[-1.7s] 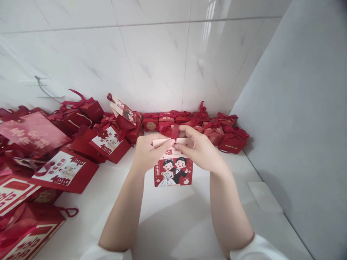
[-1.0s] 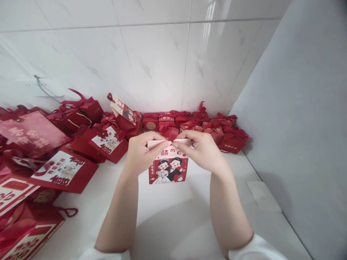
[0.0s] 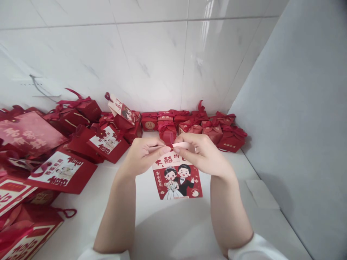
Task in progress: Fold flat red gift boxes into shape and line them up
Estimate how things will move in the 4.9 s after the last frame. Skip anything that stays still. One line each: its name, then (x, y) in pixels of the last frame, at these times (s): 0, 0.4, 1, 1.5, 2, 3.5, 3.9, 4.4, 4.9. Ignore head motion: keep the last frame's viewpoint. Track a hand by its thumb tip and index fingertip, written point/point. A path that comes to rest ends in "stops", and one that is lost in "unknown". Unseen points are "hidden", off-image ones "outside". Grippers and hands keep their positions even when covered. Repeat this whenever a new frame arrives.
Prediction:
red and cream gift box with bride and groom cartoon: (176, 173) (175, 176) (173, 160) (173, 146) stops
left hand: (169, 148)/(167, 153) (167, 149)/(165, 156) (166, 158)/(170, 148) (166, 150)/(165, 151) (158, 147)/(162, 150) stops
right hand: (177, 148)/(182, 153) (177, 150)/(180, 154) (185, 151)/(179, 144) (181, 147)/(180, 142) stops

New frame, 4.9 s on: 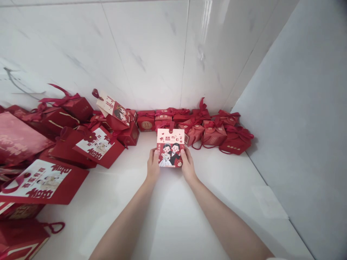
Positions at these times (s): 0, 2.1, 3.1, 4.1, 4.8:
red and cream gift box with bride and groom cartoon: (171, 149) hidden (180, 168) (173, 172) (172, 172)
right hand: (182, 149)/(179, 145) (195, 151)/(197, 154) (180, 146)/(181, 150) (176, 154)/(177, 156) (175, 158)/(178, 157)

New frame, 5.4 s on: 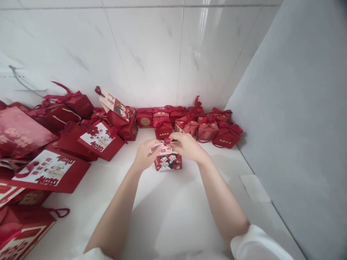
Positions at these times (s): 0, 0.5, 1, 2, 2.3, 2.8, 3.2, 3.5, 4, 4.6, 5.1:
red and cream gift box with bride and groom cartoon: (168, 157) (169, 142) (167, 147) (168, 142) stops
right hand: (171, 143)/(169, 146) (178, 137)/(176, 133) (182, 146)/(177, 142) (182, 145)/(178, 139) stops

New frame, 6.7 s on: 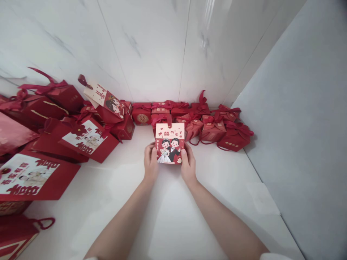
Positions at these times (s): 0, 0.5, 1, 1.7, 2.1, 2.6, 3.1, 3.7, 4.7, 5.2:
left hand: (156, 148)/(158, 147) (166, 158)/(161, 141) (165, 157)/(165, 142) (164, 156)/(165, 142) (163, 156)/(165, 142) (164, 156)/(165, 142) (157, 147)/(158, 139) (161, 148)/(159, 139) stops
right hand: (184, 150)/(183, 141) (180, 158)/(180, 143) (178, 154)/(175, 141) (178, 154)/(174, 143) (177, 154)/(174, 144) (177, 155)/(174, 144) (186, 151)/(185, 143) (189, 147)/(185, 142) stops

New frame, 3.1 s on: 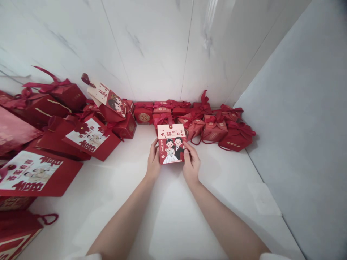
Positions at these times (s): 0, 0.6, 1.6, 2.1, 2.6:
right hand: (188, 150)/(187, 142) (190, 146)/(186, 142) (189, 146)/(186, 142) (190, 147)/(186, 142) (168, 164)/(173, 146)

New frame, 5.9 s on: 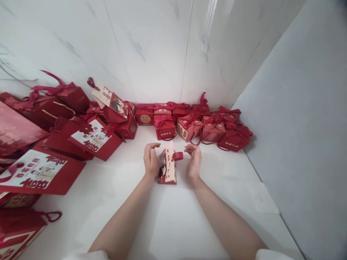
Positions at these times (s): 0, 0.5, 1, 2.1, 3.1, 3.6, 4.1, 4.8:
red and cream gift box with bride and groom cartoon: (168, 165) (183, 173) (180, 162) (178, 163) (177, 157) (174, 147) stops
left hand: (153, 149)/(160, 145) (179, 179)/(180, 157) (180, 168)/(175, 152) (177, 164)/(172, 149) (171, 154)/(170, 147) (162, 145)/(166, 143) stops

